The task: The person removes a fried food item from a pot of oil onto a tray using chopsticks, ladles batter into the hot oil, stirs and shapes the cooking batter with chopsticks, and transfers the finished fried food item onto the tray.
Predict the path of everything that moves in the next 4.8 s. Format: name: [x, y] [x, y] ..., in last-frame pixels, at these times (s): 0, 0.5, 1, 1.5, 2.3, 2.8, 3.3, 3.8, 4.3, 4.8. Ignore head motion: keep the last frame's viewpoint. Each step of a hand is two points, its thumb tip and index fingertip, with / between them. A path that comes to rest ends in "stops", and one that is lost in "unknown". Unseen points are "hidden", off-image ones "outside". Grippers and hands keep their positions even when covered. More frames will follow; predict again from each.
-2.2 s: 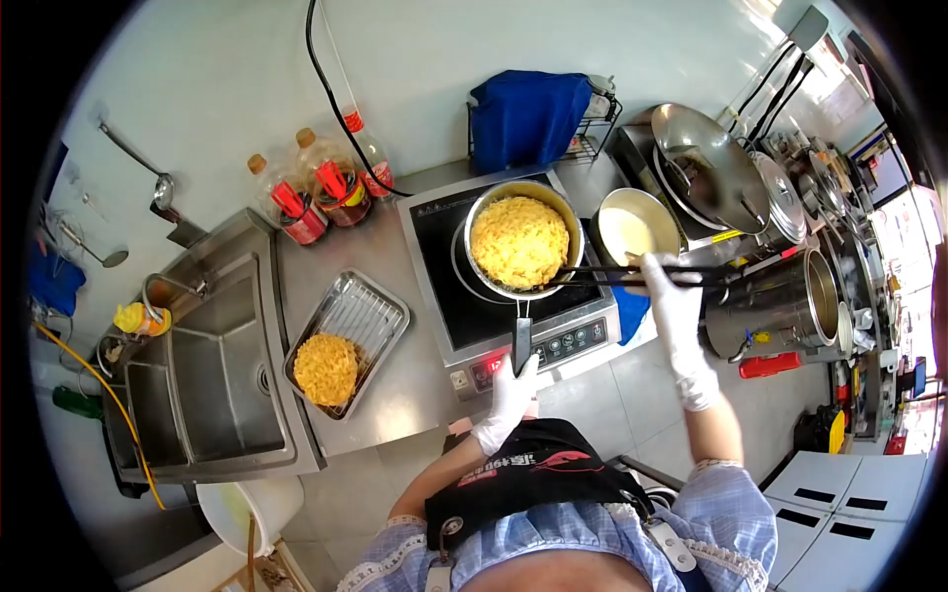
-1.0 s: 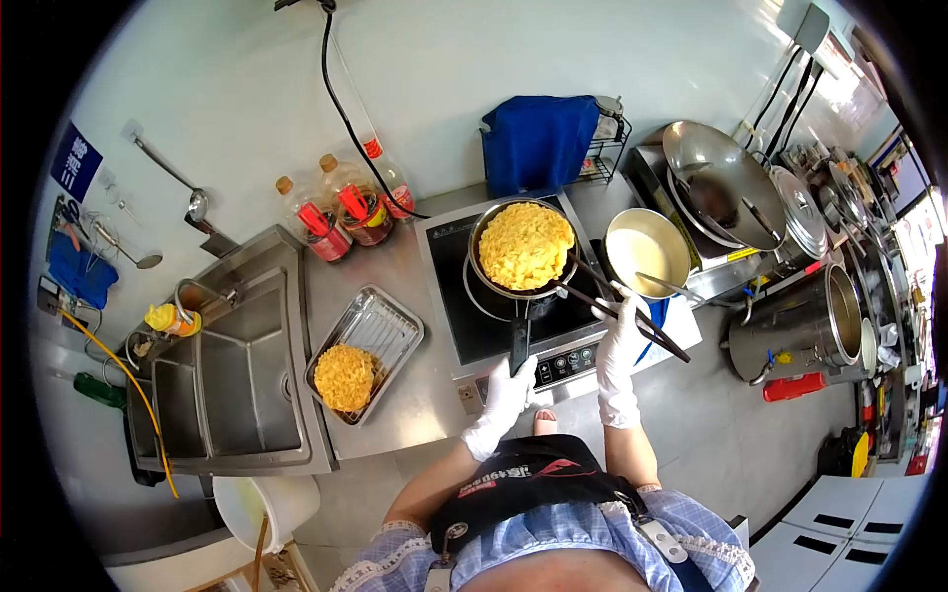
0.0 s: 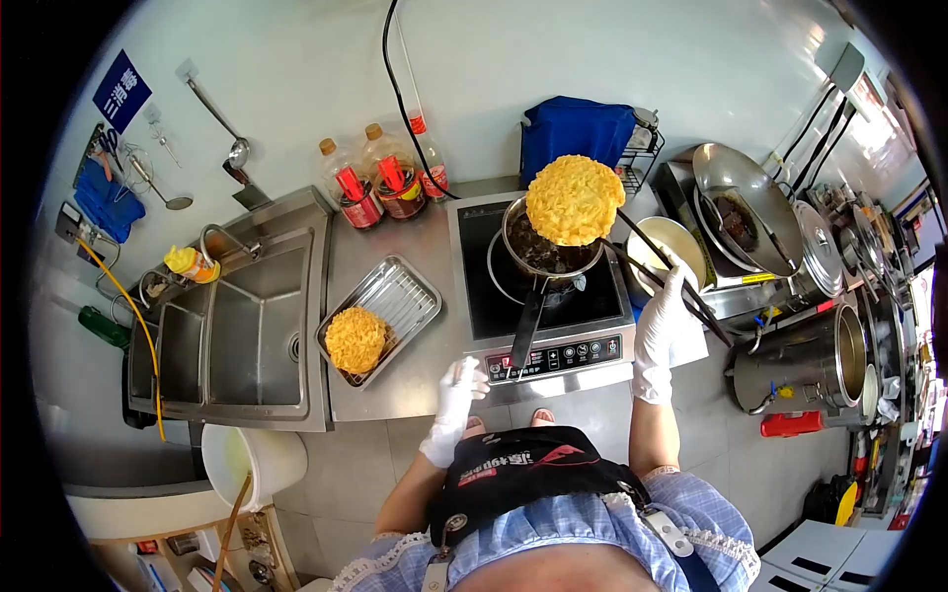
round golden fried cake: [573, 200] [571, 201] [563, 209] [563, 207] [568, 195] [569, 177] [569, 191] [576, 181] [576, 179] [564, 213]
left hand: [469, 360]/[478, 364] [432, 407]/[443, 408] [422, 412]/[433, 415] [381, 404]/[389, 407] [376, 409]/[381, 408] [379, 406]/[384, 406] [379, 410]/[384, 410] stops
right hand: [680, 267]/[671, 255] [681, 266]/[669, 253] [676, 270]/[663, 252] [677, 269]/[664, 253] [682, 266]/[668, 250] [691, 257]/[677, 241] [685, 268]/[675, 251] [700, 263]/[685, 245] [701, 262]/[684, 244] [674, 275]/[665, 263]

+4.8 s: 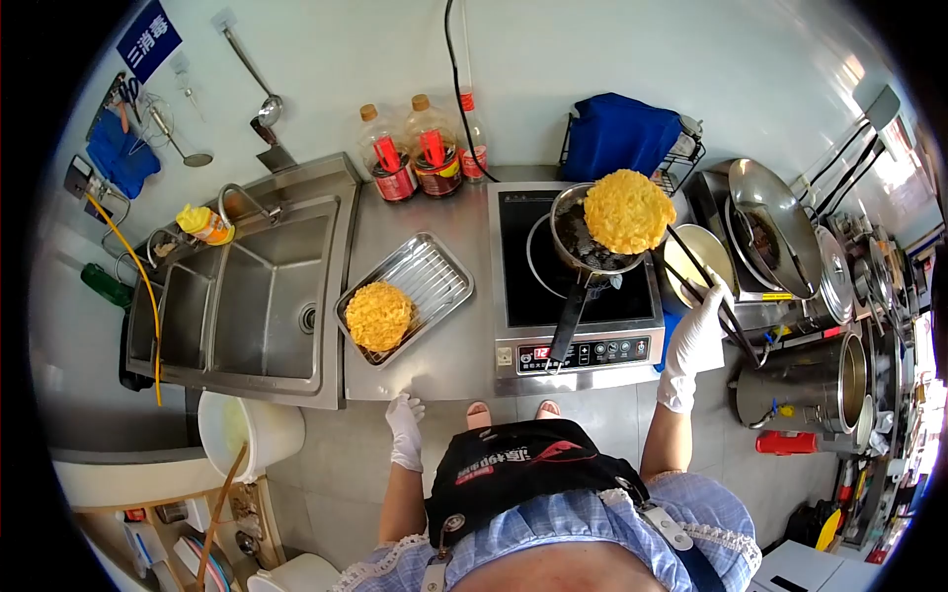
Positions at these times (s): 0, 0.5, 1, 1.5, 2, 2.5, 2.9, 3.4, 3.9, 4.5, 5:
round golden fried cake: [628, 212] [435, 227] [368, 311] [377, 314] stops
pair of long black chopsticks: [707, 290] [537, 279] [431, 317] [440, 333] [453, 344] [583, 370] [662, 272] [662, 256] [677, 260] [651, 254] [659, 257]
left hand: [402, 394]/[408, 394] [374, 407]/[382, 409] [363, 418]/[371, 419] [369, 407]/[377, 410] [376, 401]/[383, 403] [400, 396]/[406, 398] [427, 384]/[436, 385] [440, 392]/[450, 392] [441, 392]/[451, 393] [430, 398]/[439, 399] [431, 398]/[441, 398]
right hand: [725, 286]/[715, 273] [570, 262]/[552, 255] [446, 304]/[442, 301] [456, 326]/[451, 323] [482, 345]/[475, 341] [643, 385]/[638, 379] [664, 270]/[665, 259] [666, 255]/[667, 248] [682, 262]/[683, 253] [650, 252]/[654, 246] [658, 255]/[659, 247]

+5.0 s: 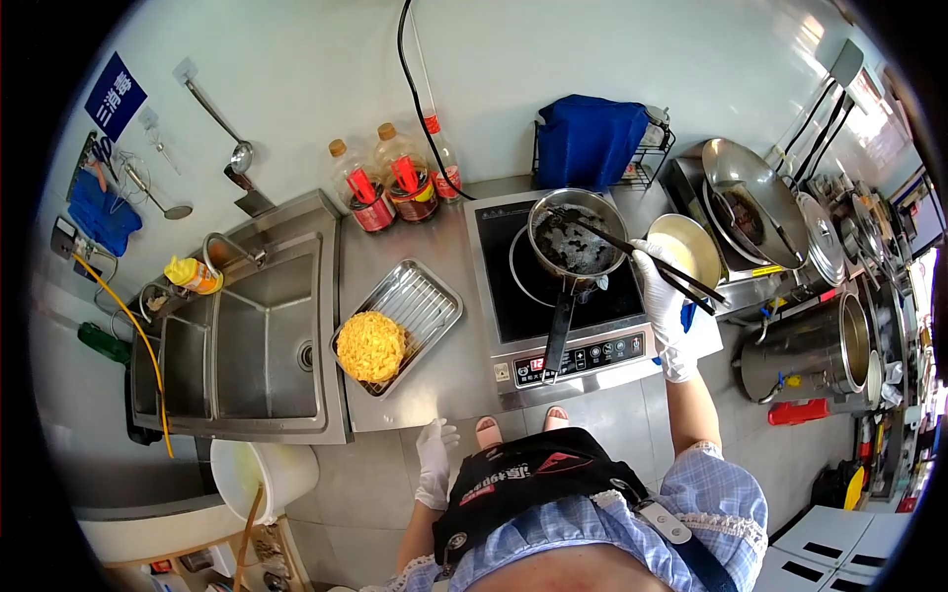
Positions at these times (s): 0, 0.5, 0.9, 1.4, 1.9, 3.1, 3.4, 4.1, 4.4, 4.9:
pair of long black chopsticks: [638, 256] [649, 258] [552, 292] [400, 360] [395, 386] [451, 366] [452, 361] [437, 369] [445, 364] [448, 361]
steel ladle: hidden hidden hidden hidden hidden [696, 272] [703, 277] [689, 283] [703, 281] [721, 286]
left hand: [435, 421]/[445, 421] [436, 422]/[446, 421] [431, 423]/[441, 421] [408, 414]/[437, 411] [399, 370]/[401, 377] [435, 348]/[458, 339] [436, 342]/[458, 334] [423, 349]/[443, 340] [432, 346]/[453, 338] [435, 343]/[455, 337]
right hand: [637, 254]/[637, 246] [656, 252]/[653, 250] [575, 282]/[565, 279] [420, 365]/[412, 357] [559, 410]/[551, 399] [716, 262]/[711, 272] [730, 271]/[724, 279] [716, 275]/[713, 279] [734, 270]/[727, 279] [753, 277]/[741, 286]

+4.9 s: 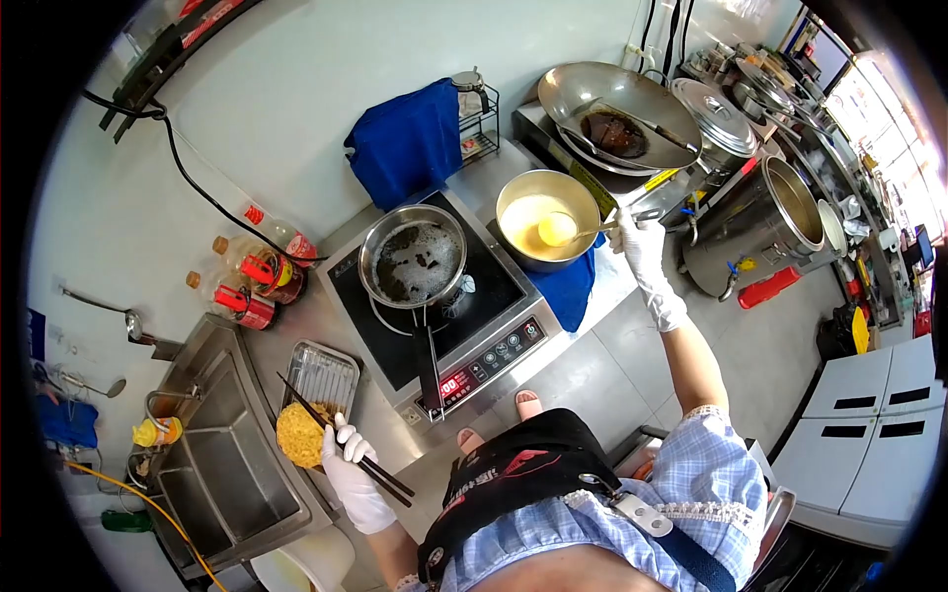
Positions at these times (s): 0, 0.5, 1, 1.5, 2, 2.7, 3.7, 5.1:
pair of long black chopsticks: [342, 438] [341, 448] [341, 454] [336, 471] [333, 487] stops
steel ladle: [595, 229] [607, 239] [632, 253] [588, 237] [443, 227] [410, 240] [402, 252] [389, 252]
right hand: [622, 208]/[614, 223] [637, 219]/[630, 233] [665, 230]/[658, 241] [631, 200]/[626, 214] [468, 186]/[469, 200] [424, 207]/[427, 219] [420, 219]/[423, 232] [405, 229]/[408, 234]

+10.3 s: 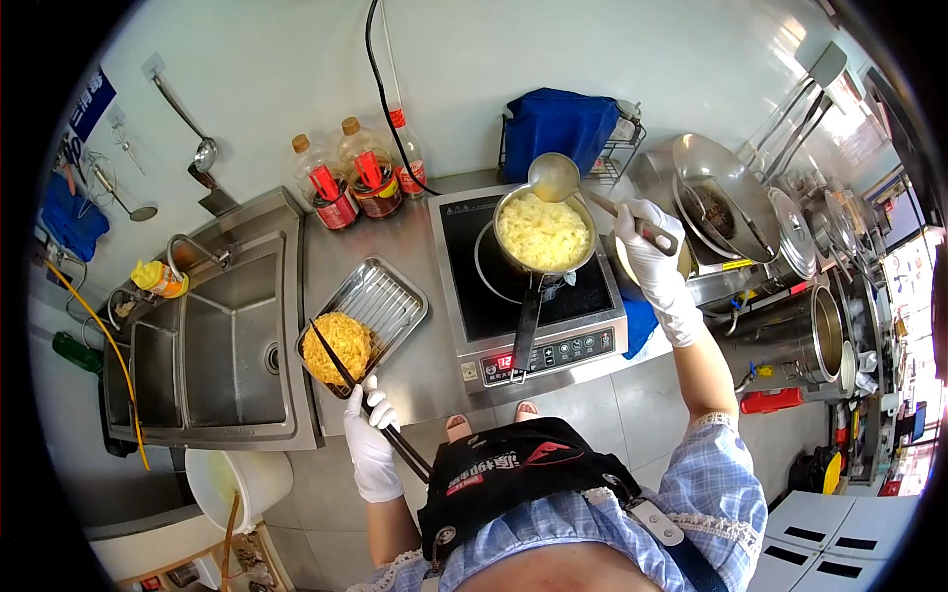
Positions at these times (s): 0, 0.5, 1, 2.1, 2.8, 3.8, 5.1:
pair of long black chopsticks: hidden hidden hidden [371, 400] hidden [382, 401] [391, 405]
steel ladle: [604, 204] [606, 200] [600, 201] [612, 223] [627, 243] [623, 250] [624, 254]
right hand: [623, 211]/[621, 212] [621, 209]/[620, 211] [612, 211]/[615, 208] [629, 242]/[630, 238] [641, 280]/[640, 273] [640, 293]/[639, 271] [635, 299]/[637, 284]

